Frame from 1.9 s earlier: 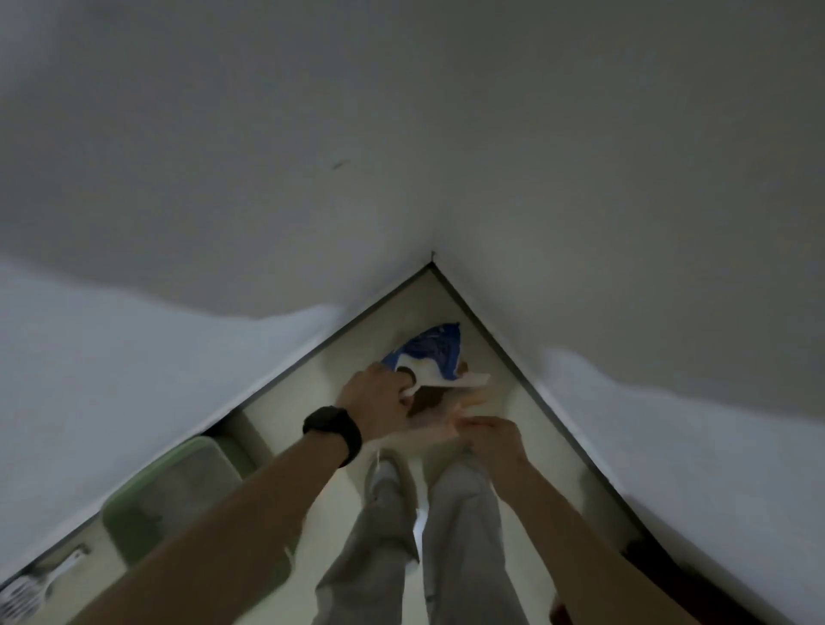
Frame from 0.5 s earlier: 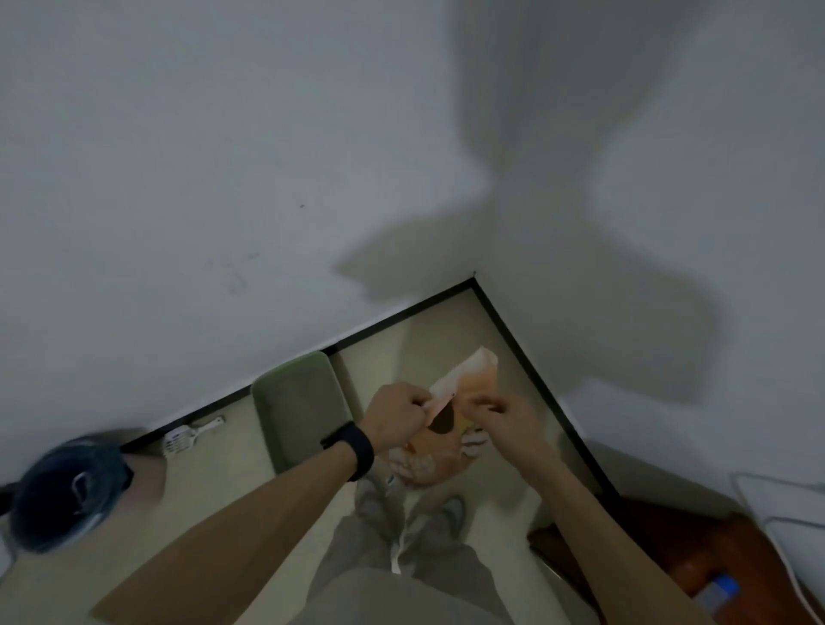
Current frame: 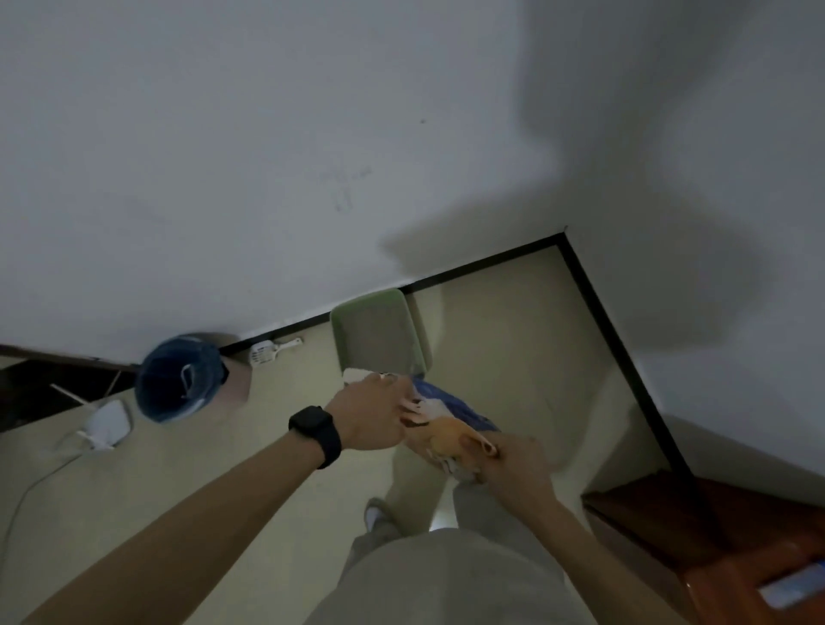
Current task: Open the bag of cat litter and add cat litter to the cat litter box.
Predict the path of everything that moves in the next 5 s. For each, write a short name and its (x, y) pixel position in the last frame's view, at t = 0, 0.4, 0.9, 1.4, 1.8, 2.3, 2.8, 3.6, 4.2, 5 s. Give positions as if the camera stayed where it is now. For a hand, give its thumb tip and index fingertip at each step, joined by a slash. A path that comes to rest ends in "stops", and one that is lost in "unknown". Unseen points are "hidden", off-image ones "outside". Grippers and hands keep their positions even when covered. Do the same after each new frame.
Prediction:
blue and orange cat litter bag: (441, 425) (407, 483) (364, 448) (329, 366) (379, 361) (385, 385) (385, 384) (391, 381) stops
left hand: (403, 422)/(408, 407) (391, 470)/(383, 476) (343, 463)/(319, 461) (274, 340)/(279, 346) (332, 336)/(349, 328) (361, 349)/(372, 347) (362, 351)/(369, 350) (370, 347)/(382, 345) (361, 355)/(374, 354) (365, 355)/(375, 354)
right hand: (464, 433)/(478, 471) (414, 484)/(412, 481) (443, 497)/(464, 428) (399, 402)/(419, 385) (406, 435)/(418, 441) (406, 423)/(413, 431) (408, 421)/(409, 429) (412, 419)/(410, 431) (413, 430)/(409, 440) (421, 426)/(415, 432)

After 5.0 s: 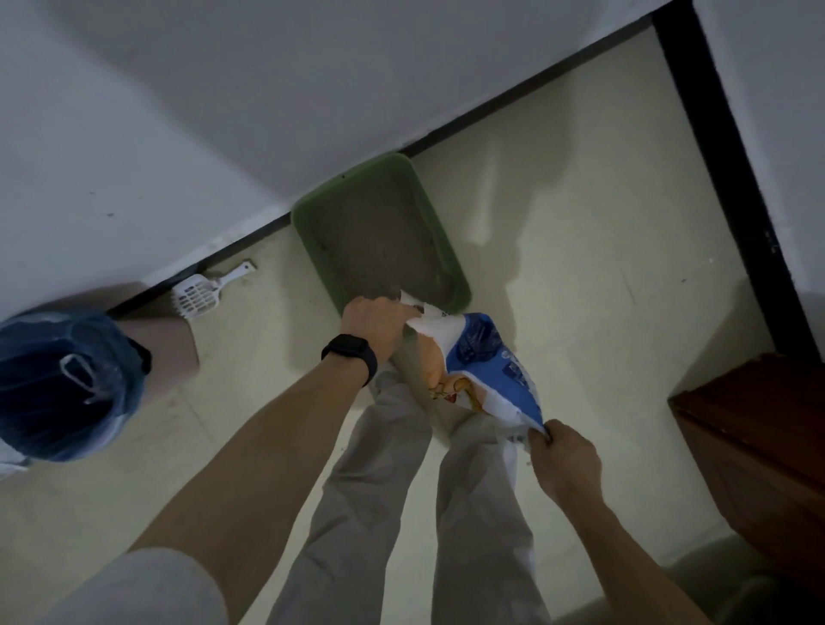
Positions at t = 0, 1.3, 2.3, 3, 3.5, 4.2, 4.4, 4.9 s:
blue and orange cat litter bag: (472, 367) (450, 355) (468, 317) (470, 369) (489, 357) (538, 338) (546, 339) (554, 346)
left hand: (407, 316)/(420, 304) (381, 295)/(390, 288) (384, 256)/(406, 247) (437, 351)/(435, 353) (517, 354)/(509, 374) (578, 365)/(565, 383) (577, 367)/(572, 361) (484, 339)/(481, 330)
right hand: (542, 428)/(543, 450) (503, 402)/(508, 417) (536, 367)/(537, 387) (553, 427)/(556, 435) (553, 437)/(552, 421) (588, 386)/(569, 376) (601, 389)/(589, 384) (673, 407)/(655, 388)

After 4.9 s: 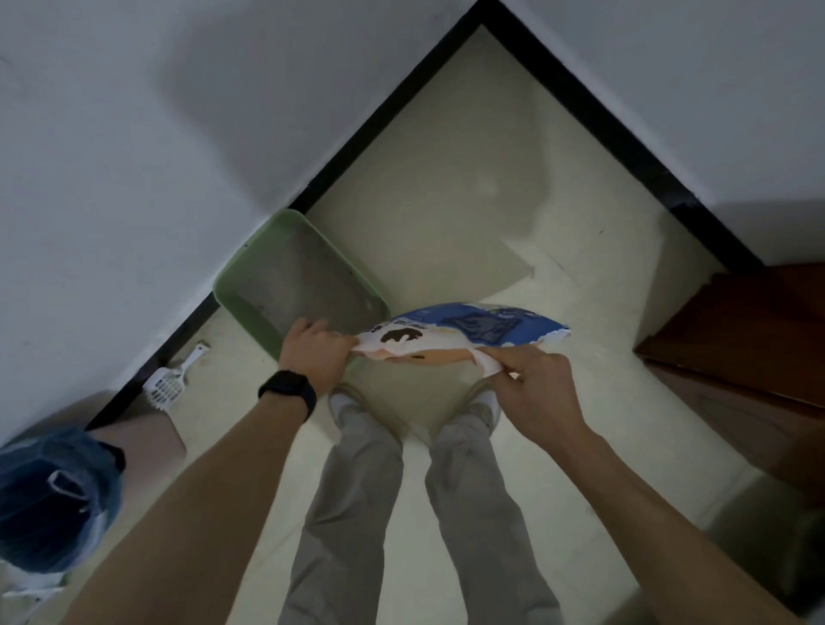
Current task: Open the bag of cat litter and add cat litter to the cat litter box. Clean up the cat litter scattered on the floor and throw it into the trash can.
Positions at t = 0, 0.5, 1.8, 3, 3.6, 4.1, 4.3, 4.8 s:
blue and orange cat litter bag: (451, 335) (461, 326) (515, 124) (458, 56) stops
left hand: (350, 351)/(353, 343) (420, 318)/(414, 330) (458, 54)/(460, 71) (415, 20)/(386, 8) outside outside outside outside/(120, 607)
right hand: (493, 363)/(477, 350) (588, 341)/(577, 348) outside outside unknown

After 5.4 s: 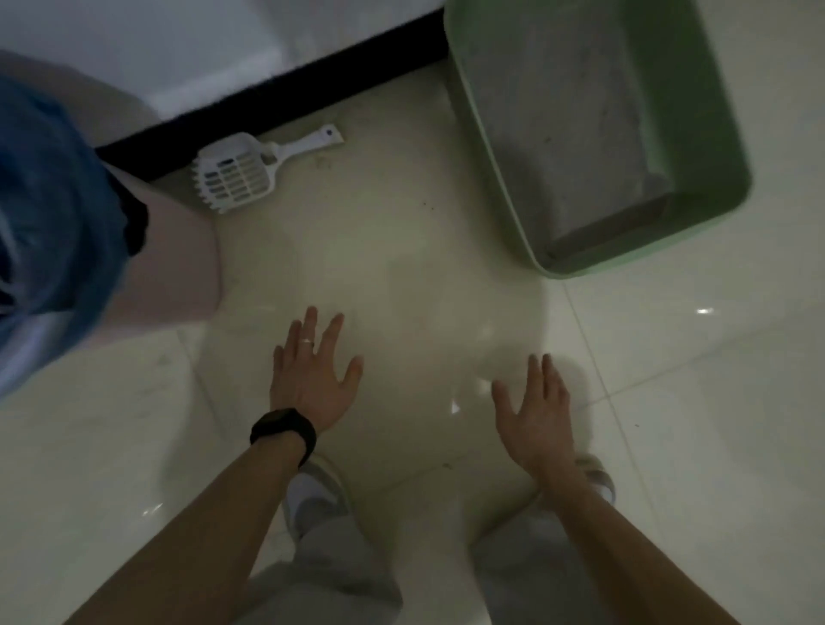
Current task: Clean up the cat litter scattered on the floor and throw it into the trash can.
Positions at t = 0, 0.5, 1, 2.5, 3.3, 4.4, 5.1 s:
left hand: (357, 356)/(336, 313) (367, 308)/(351, 270) (360, 210)/(343, 171) (346, 197)/(322, 160) (342, 197)/(318, 161) (360, 234)/(354, 197) (332, 272)/(311, 235)
right hand: (499, 383)/(537, 357) (404, 301)/(438, 269) (440, 199)/(469, 158) (365, 123)/(375, 87) (368, 229)/(355, 196) (389, 275)/(380, 242) (365, 283)/(358, 252)

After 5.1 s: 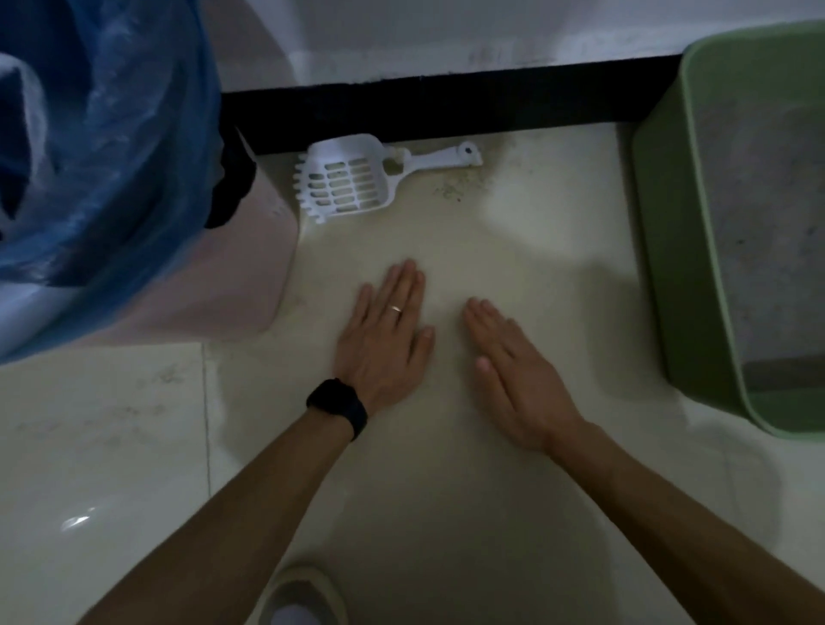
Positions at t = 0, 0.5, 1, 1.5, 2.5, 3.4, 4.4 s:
left hand: (424, 325)/(412, 273) (483, 345)/(485, 304) (483, 366)/(479, 317) (416, 359)/(413, 314) (459, 368)/(473, 350) (461, 424)/(447, 361) (472, 397)/(465, 389)
right hand: (478, 355)/(471, 310) (525, 375)/(524, 326) (514, 390)/(526, 342) (498, 339)/(506, 290) (516, 367)/(538, 318) (497, 417)/(529, 359) (482, 393)/(481, 385)

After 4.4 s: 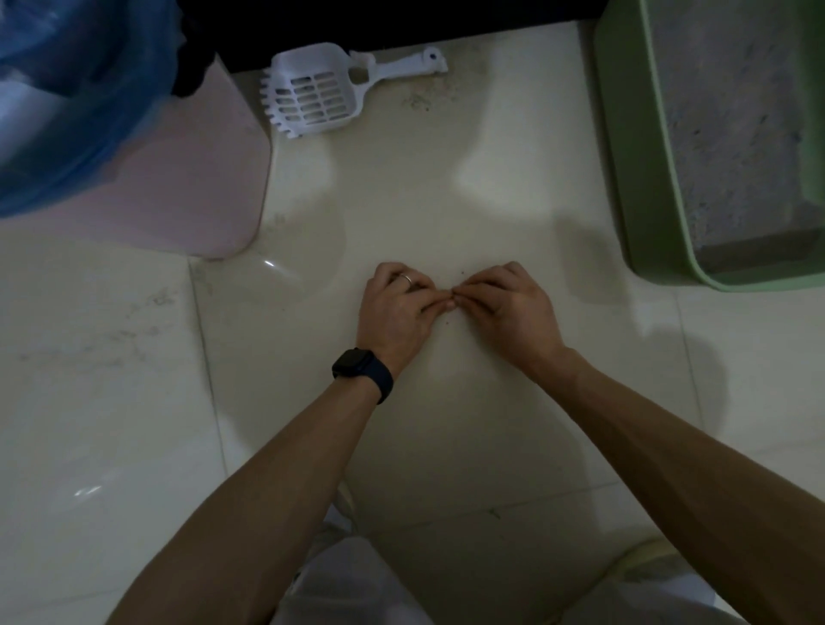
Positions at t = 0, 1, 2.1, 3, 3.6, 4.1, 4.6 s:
small clump of cat litter granules: (452, 298) (365, 81) hidden (463, 305) (461, 298) (451, 273) (386, 33)
left hand: (452, 294)/(445, 291) (354, 77)/(344, 106) outside (457, 303)/(451, 296) (452, 290)/(441, 295) (431, 259)/(424, 266) (352, 48)/(343, 68)
right hand: (460, 292)/(461, 287) (377, 48)/(389, 93) outside (473, 306)/(476, 292) (473, 298)/(473, 296) (476, 295)/(480, 296) (405, 12)/(400, 51)

